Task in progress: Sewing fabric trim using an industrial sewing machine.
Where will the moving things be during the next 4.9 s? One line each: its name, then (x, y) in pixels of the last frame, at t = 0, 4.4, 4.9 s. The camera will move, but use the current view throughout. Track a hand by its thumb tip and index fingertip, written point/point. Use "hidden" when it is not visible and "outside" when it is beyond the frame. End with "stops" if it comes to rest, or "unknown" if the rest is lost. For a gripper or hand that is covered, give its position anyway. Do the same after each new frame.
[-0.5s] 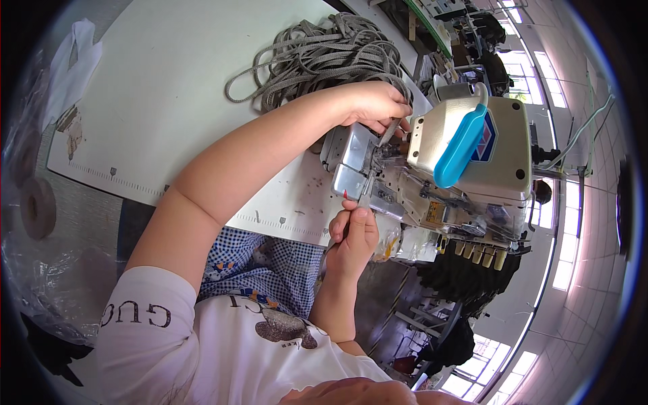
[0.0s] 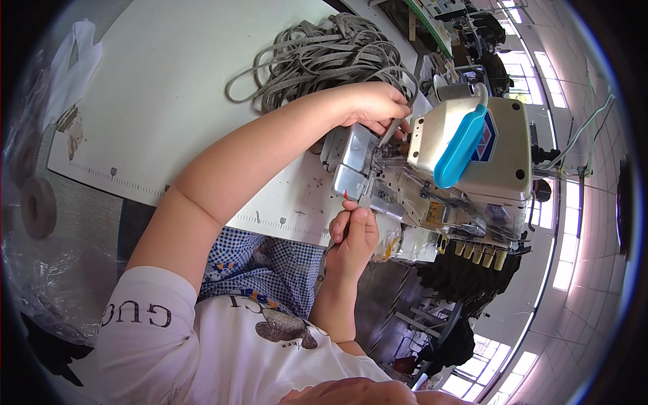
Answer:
grey fabric trim strip: (387, 136) (367, 128) (367, 128)
tangled pile of grey trim: (328, 61) (340, 89) (341, 86)
left hand: (411, 113)/(409, 116) (396, 66)/(378, 81) (398, 65)/(382, 87)

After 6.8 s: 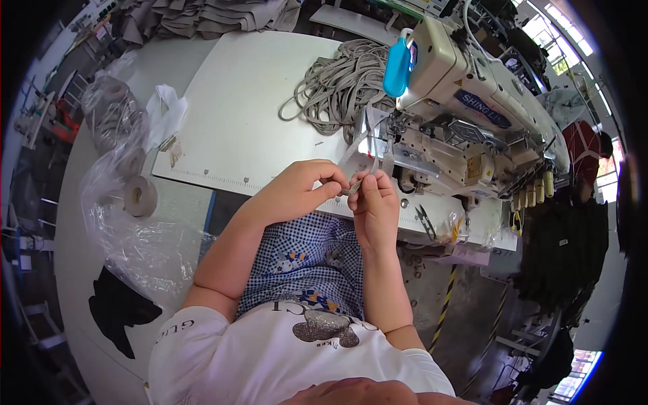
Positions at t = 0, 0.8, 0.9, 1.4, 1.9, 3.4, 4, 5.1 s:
grey fabric trim strip: (356, 182) (351, 179) (350, 180) (343, 179) (328, 167) (394, 109) stops
left hand: (340, 189)/(340, 188) (336, 188)/(339, 187) (336, 186)/(339, 187) (328, 177)/(332, 170) (307, 152)/(313, 146) (394, 85)/(405, 97) (398, 94)/(405, 102) (400, 100)/(406, 102)
right hand: (371, 174)/(364, 176) (369, 168)/(358, 170) (371, 168)/(358, 171) (372, 172)/(361, 176) (383, 195)/(374, 190) (395, 171)/(379, 172) stops

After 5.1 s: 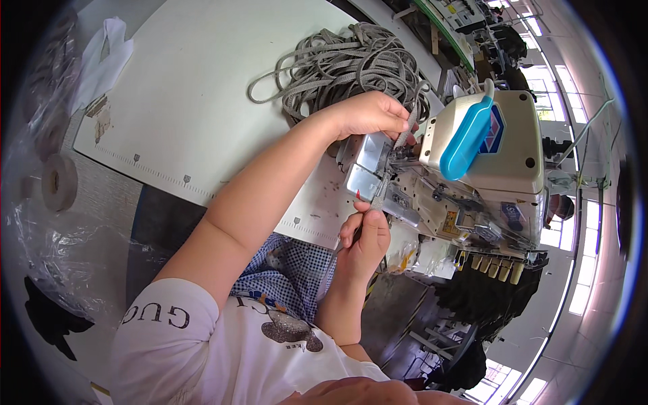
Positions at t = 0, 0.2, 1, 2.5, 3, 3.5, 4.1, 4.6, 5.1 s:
grey fabric trim strip: (401, 140) (403, 139) (404, 134) (379, 191) (379, 189) (400, 143) (401, 143) (403, 143) (399, 147)
left hand: (409, 127)/(411, 128) (409, 128)/(411, 128) (419, 112)/(422, 114) (408, 132)/(410, 135) (409, 132)/(413, 130) (407, 127)/(410, 119) (408, 129)/(407, 115) (408, 128)/(411, 125) (417, 127)/(410, 139)

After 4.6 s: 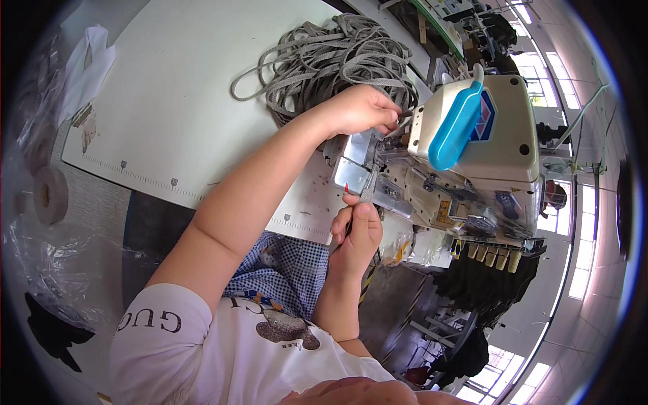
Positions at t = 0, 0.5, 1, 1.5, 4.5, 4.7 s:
left hand: (396, 117)/(400, 114) (405, 117)/(399, 129) (409, 128)/(403, 137) (405, 115)/(403, 125) (411, 126)/(413, 113) (410, 129)/(414, 114)

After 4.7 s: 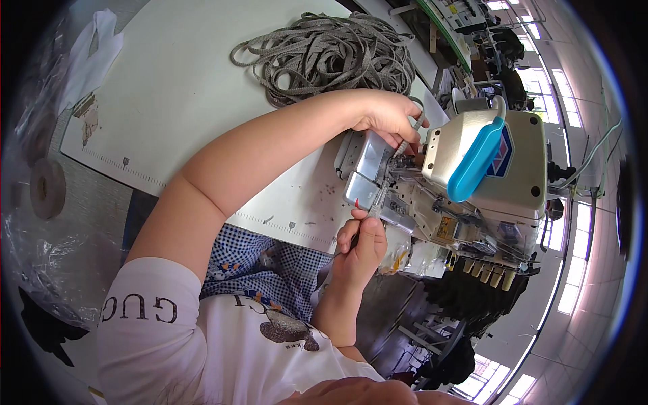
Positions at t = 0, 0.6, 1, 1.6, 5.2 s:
left hand: (420, 146)/(425, 130) (425, 136)/(424, 143) stops

